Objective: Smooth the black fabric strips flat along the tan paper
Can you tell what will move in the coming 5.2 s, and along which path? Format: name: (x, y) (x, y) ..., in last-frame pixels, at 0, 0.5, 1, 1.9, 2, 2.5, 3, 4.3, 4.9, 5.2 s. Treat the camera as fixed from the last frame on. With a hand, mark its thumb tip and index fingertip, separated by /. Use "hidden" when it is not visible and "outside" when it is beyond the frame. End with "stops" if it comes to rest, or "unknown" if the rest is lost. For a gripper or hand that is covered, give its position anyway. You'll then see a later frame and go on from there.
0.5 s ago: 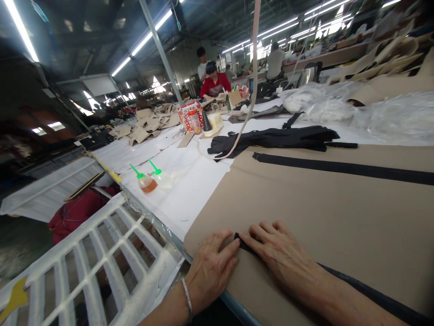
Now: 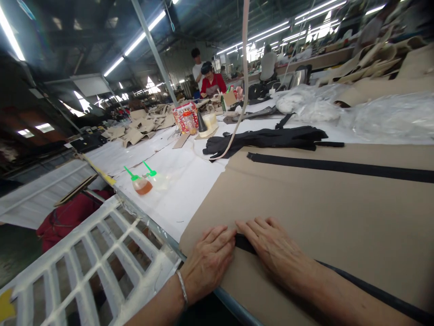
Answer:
black fabric strip: (329, 268) (350, 281) (364, 286) outside outside outside outside outside outside outside
left hand: (229, 254)/(239, 243) (230, 244)/(244, 235) (232, 247)/(256, 240) (276, 256)/(299, 252) (277, 260)/(302, 256) (276, 267)/(310, 261) (286, 266)/(325, 270) (359, 303)/(402, 311) (372, 307)/outside outside
right hand: (257, 241)/(239, 231) (263, 247)/(261, 253) (274, 254)/(268, 256) (314, 267)/(297, 264) (316, 270)/(304, 270) (344, 284)/(337, 287) (389, 305)/(387, 317) outside outside outside

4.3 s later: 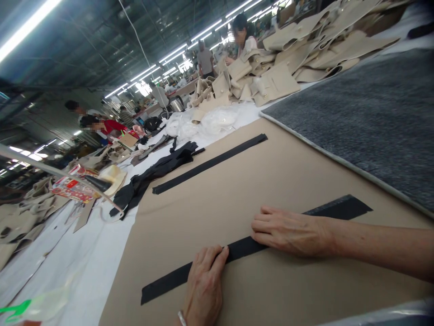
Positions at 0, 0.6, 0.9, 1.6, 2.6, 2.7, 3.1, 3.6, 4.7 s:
black fabric strip: (261, 240) (257, 242) (257, 243) (263, 240) (273, 240) (275, 240) (273, 241) (276, 241) (248, 243)
left hand: (212, 266)/(229, 249) (220, 260)/(244, 238) (235, 255)/(255, 237) (270, 248)/(288, 225) (291, 231)/(312, 215) (292, 230)/(313, 217) (302, 227)/(326, 211) (319, 225)/(334, 207) (305, 258)/(286, 225)
right hand: (263, 237)/(267, 244) (284, 233)/(283, 239) (294, 231)/(291, 235) (316, 223)/(321, 227) (353, 209)/(357, 215) (355, 208)/(359, 214) (368, 203)/(373, 211) (396, 197)/(383, 204) (321, 237)/(294, 216)

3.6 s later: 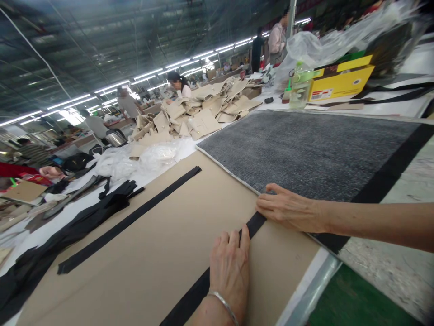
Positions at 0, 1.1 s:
black fabric strip: (205, 283) (181, 300)
left hand: (237, 248)/(245, 226) (228, 291)/(212, 260)
right hand: (269, 210)/(266, 216) (236, 262)/(213, 250)

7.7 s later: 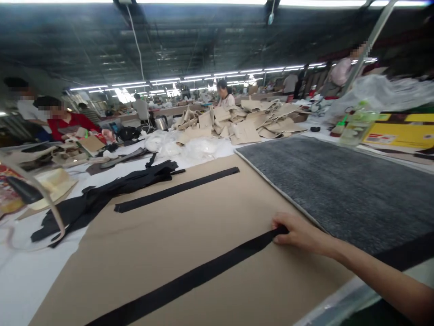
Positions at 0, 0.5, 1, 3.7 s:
black fabric strip: (200, 274) (220, 241) (182, 192) (211, 201)
right hand: (278, 240)/(279, 235) (288, 212)/(287, 216) (250, 180)/(255, 184) outside/(433, 283)

